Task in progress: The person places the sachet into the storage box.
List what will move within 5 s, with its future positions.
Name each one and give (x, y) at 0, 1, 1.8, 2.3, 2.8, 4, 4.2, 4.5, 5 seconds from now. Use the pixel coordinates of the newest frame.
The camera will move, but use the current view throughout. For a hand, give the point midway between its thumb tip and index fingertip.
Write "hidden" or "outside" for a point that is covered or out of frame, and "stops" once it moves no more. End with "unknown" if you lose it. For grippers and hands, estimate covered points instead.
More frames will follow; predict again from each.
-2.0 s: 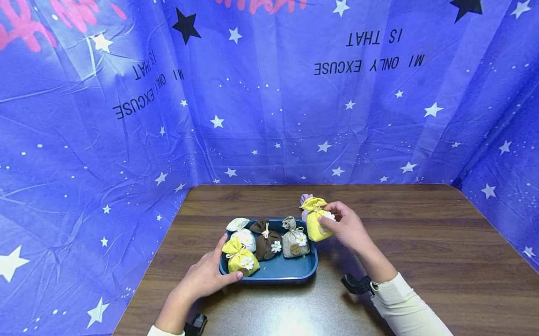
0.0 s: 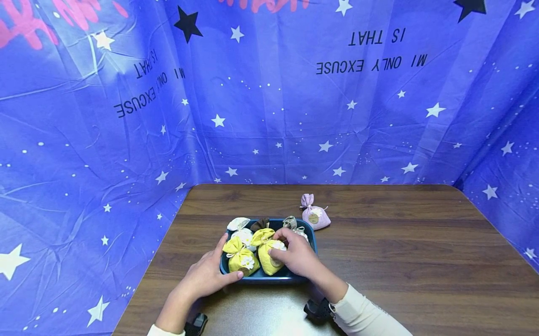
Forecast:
right hand: (271, 249) (267, 259) (278, 250) (289, 239) (307, 224) (322, 213) (322, 212) (318, 212) (314, 213)

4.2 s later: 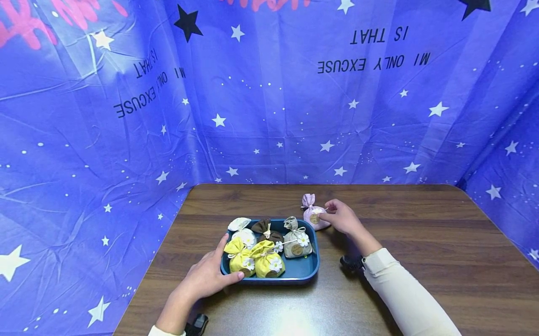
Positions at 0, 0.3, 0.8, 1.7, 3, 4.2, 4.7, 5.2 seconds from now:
pink fabric sachet: (315, 215) (315, 215) (315, 215) (314, 215) (316, 216) (326, 214) stops
right hand: (323, 212) (320, 212) (315, 213) (316, 214) (319, 215) (332, 212) stops

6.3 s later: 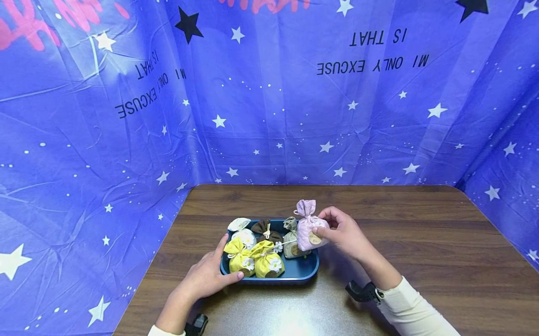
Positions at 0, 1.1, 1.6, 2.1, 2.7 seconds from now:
pink fabric sachet: (311, 231) (292, 248) (288, 252) (288, 257) (295, 260)
right hand: (316, 227) (295, 244) (288, 250) (287, 253) (301, 246)

